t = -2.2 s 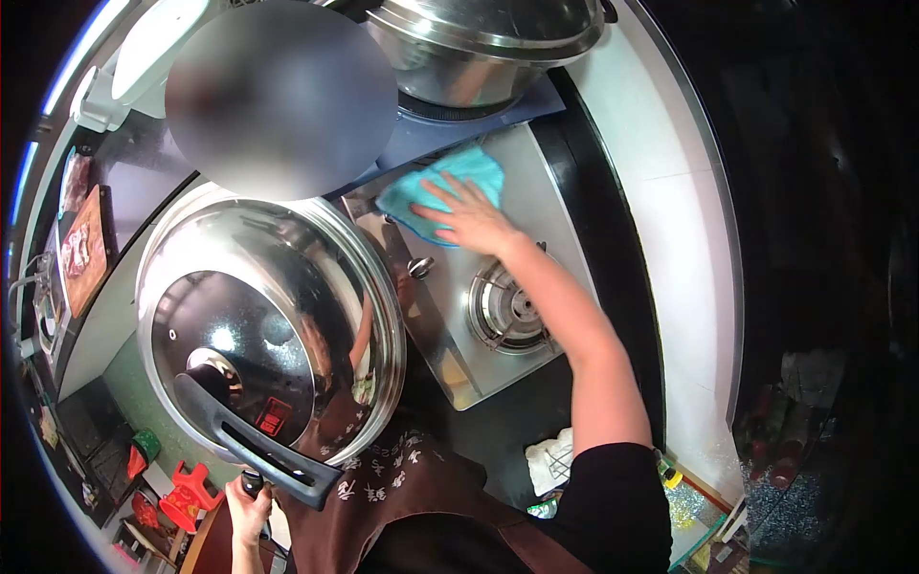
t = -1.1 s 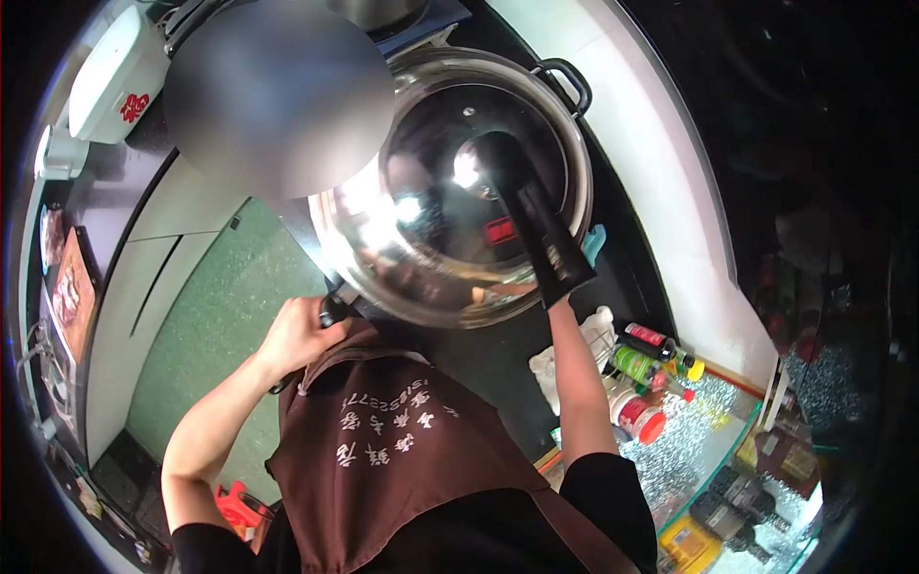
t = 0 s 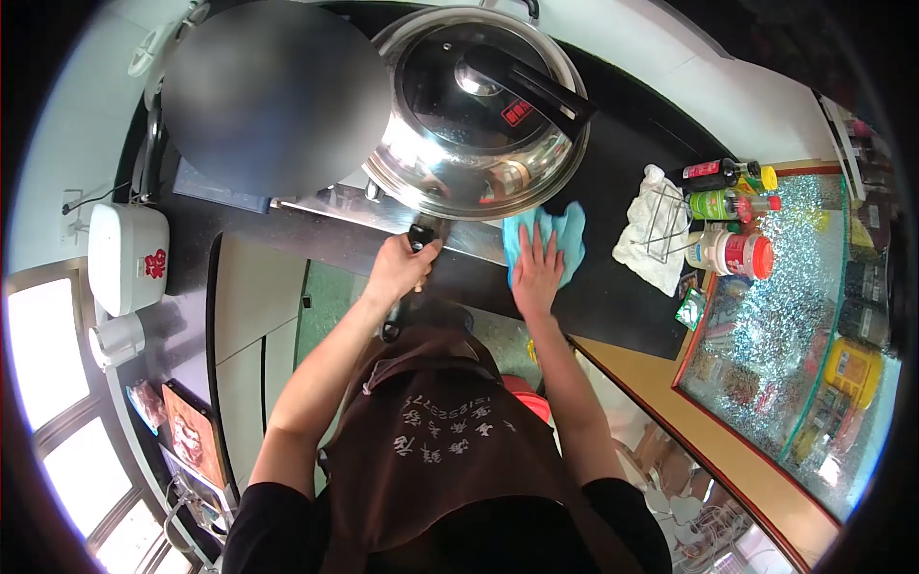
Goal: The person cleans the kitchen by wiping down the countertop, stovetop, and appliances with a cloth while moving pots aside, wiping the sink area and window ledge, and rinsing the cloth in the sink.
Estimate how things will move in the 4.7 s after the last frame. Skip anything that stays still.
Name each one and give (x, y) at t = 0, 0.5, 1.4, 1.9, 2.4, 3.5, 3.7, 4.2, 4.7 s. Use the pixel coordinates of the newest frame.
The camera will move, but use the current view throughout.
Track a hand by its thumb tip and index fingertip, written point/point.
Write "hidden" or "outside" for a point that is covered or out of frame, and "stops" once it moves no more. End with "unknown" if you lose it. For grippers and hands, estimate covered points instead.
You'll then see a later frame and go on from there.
turquoise cleaning cloth: (544, 244) (512, 256) (252, 218) (232, 136) (176, 129) (310, 40) (328, 14) (352, 20) (223, 147)
steel wok with domed lid: (474, 115) (462, 112) (456, 102) stops
steel pressure cooker: (250, 60) (250, 60) (250, 60) (216, 47) (228, 47) (211, 56) (209, 57) (213, 60) (215, 50)
left hand: (438, 243)/(424, 264) (432, 240)/(431, 243) (134, 216)/(136, 209) (149, 174)/(142, 143) (158, 182)/(147, 145) (134, 175)/(133, 147) (135, 177)/(133, 150) (137, 175)/(136, 150) (150, 174)/(142, 146)
right hand: (523, 259)/(524, 229) (498, 252)/(503, 226) (293, 203)/(298, 176) (251, 171)/(251, 138) (187, 147)/(188, 127) (323, 61)/(319, 51) (335, 27)/(326, 22) (317, 21)/(314, 14) (242, 182)/(241, 146)

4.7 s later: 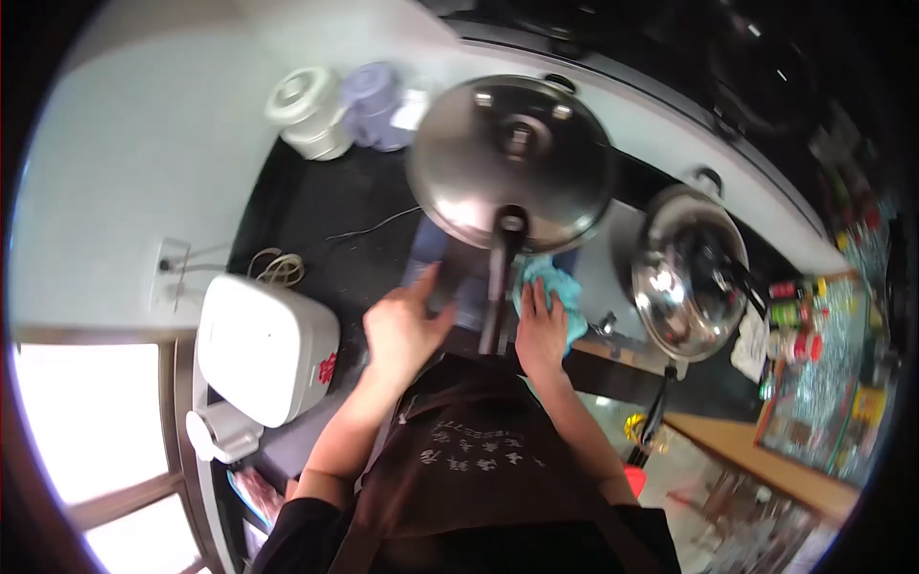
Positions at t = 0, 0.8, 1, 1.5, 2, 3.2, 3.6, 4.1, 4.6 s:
turquoise cleaning cloth: (551, 297) (327, 286) (339, 291) (326, 218) (286, 192) (237, 218) (270, 202) (231, 273) (245, 270)
beige power cord with plug: (279, 268) (279, 268) (279, 268) (279, 268) (279, 268) (279, 268) (271, 262) (240, 302) (269, 246)
left hand: (450, 307)/(431, 264) (292, 262)/(294, 239) (299, 258)/(303, 245) (272, 251)/(272, 234) (195, 341)/(199, 347) (231, 348)/(241, 342) (250, 308)/(249, 299) (227, 314)/(231, 311) (271, 280)/(264, 254)
right hand: (525, 320)/(531, 286) (361, 285)/(369, 258) (352, 325)/(358, 294) (339, 231)/(343, 209) (286, 198)/(286, 183) (246, 281)/(255, 293) (274, 197)/(271, 182) (250, 286)/(242, 281) (253, 262)/(257, 262)

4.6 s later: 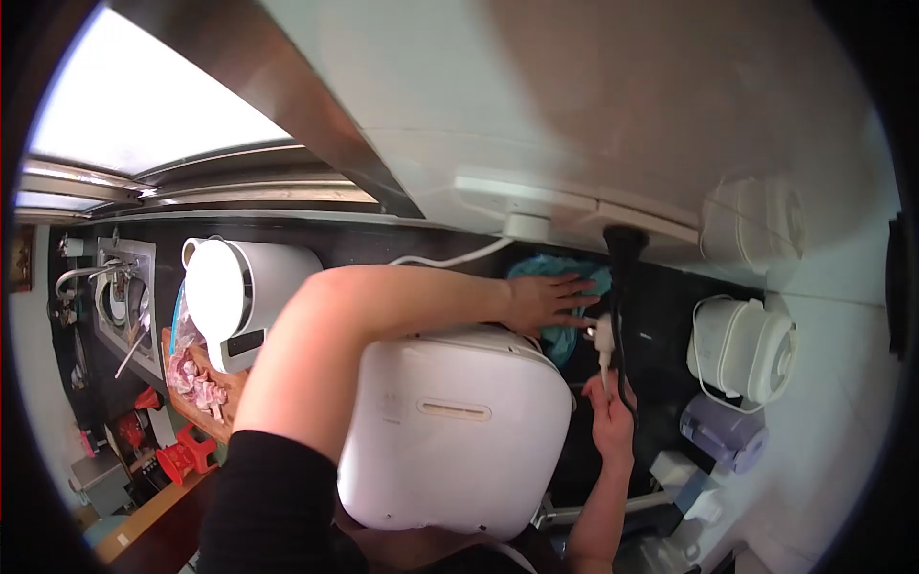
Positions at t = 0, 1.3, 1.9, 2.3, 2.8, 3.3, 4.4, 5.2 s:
turquoise cleaning cloth: (560, 294) (324, 369) (313, 412) (313, 412) (283, 468) (226, 534) (436, 466) outside
beige power cord with plug: (605, 359) (575, 382) stops
left hand: (544, 335)/(585, 319) (340, 405)/(338, 395) (358, 405)/(384, 403) (361, 388)/(388, 389) (331, 424)/(314, 403) (294, 475)/(292, 463) (274, 489)/(282, 486) outside
right hand: (591, 384)/(591, 389) (549, 423)/(547, 412) (523, 442)/(516, 435) (530, 437)/(522, 430) (571, 419)/(563, 409) outside (399, 470)/(417, 461) outside

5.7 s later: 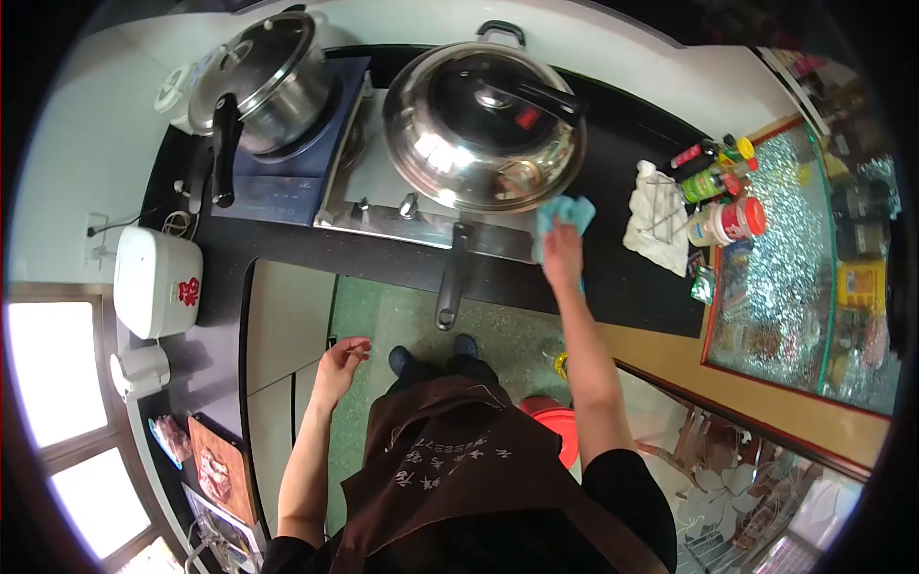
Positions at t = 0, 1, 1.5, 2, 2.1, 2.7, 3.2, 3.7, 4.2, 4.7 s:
turquoise cleaning cloth: (564, 224) (399, 148) (385, 151) (410, 241) (453, 241) (556, 244) (636, 138) (581, 230) (662, 291) (663, 184)
white towel: (658, 220) (658, 220) (658, 220) (658, 220) (658, 220) (658, 220) (658, 220) (663, 223) (615, 195) (596, 194)
metal wire dish tongs: (665, 211) (665, 211) (665, 211) (665, 211) (665, 211) (665, 211) (665, 211) (667, 210) (617, 185) (598, 184)
left hand: (361, 348)/(366, 342) (299, 293)/(306, 284) (270, 254)/(283, 246) (393, 211)/(389, 192) (406, 214)/(395, 193) (399, 220)/(392, 201) (459, 265)/(463, 253) (644, 213)/(652, 200) (597, 209)/(593, 169) (572, 215)/(572, 174)
right hand: (546, 240)/(554, 217) (394, 159)/(397, 138) (375, 150)/(371, 133) (403, 260)/(400, 240) (444, 273)/(446, 254) (531, 275)/(548, 252) (613, 142)/(624, 129) (566, 246)/(573, 222) (664, 318)/(668, 295) (654, 200)/(656, 180)

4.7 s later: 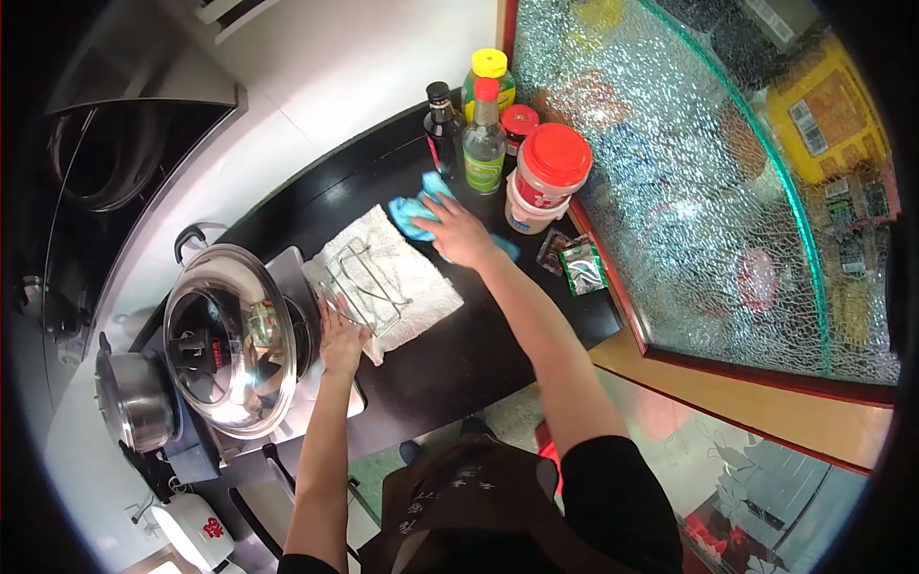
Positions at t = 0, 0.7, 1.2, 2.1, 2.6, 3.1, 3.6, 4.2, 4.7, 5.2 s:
turquoise cleaning cloth: (431, 212) (515, 324) (519, 327) (561, 293) (572, 258) (594, 336) (466, 501) outside outside outside
small foil seasoning packets: (577, 264) (588, 269) (558, 265) (511, 268) (530, 240) (491, 306) (386, 523) outside outside outside
left hand: (369, 329)/(336, 295) (584, 274)/(580, 236) (563, 267)/(554, 249) (526, 265)/(508, 245) (545, 237)/(535, 222) (459, 312)/(493, 275) (336, 541)/(354, 511) outside outside outside
right hand: (437, 238)/(418, 218) (498, 345)/(505, 320) (498, 346)/(506, 316) (540, 322)/(553, 291) (556, 280)/(562, 246) (578, 336)/(612, 324) (430, 428)/(442, 398) outside outside outside

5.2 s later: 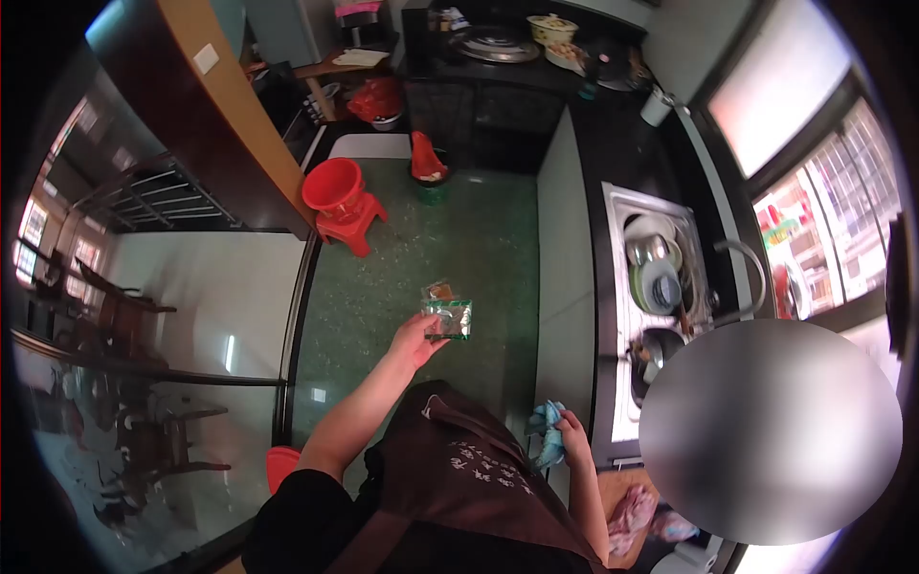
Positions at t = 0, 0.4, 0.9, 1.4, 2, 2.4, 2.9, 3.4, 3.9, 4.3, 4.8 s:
turquoise cleaning cloth: (547, 433) (524, 298) (510, 220) (554, 228) (604, 419) (631, 432) (694, 442) (691, 446) (706, 354) (694, 268) (695, 206)
small foil seasoning packets: (447, 314) (421, 211) (429, 145) hidden hidden hidden hidden hidden hidden hidden hidden
round metal sink strainer: hidden hidden hidden hidden (716, 300) (716, 300) (716, 300) (717, 301) (701, 250) (684, 229) (679, 203)
left hand: (433, 316)/(435, 311) (412, 211)/(411, 213) (414, 145)/(410, 155) (448, 180)/(450, 187) (589, 176)/(590, 183) (661, 220)/(659, 226) (715, 263)/(714, 266) (708, 303)/(719, 297) (691, 258)/(703, 246) (676, 238)/(687, 225) (673, 212)/(681, 198)
right hand: (556, 422)/(551, 411) (530, 290)/(524, 283) (519, 213)/(518, 218) (568, 227)/(566, 230) (613, 428)/(616, 438) (627, 418)/(644, 433) (698, 431)/(707, 444) (695, 433)/(696, 443) (704, 334)/(702, 343) (685, 254)/(689, 259) (689, 205)/(688, 193)

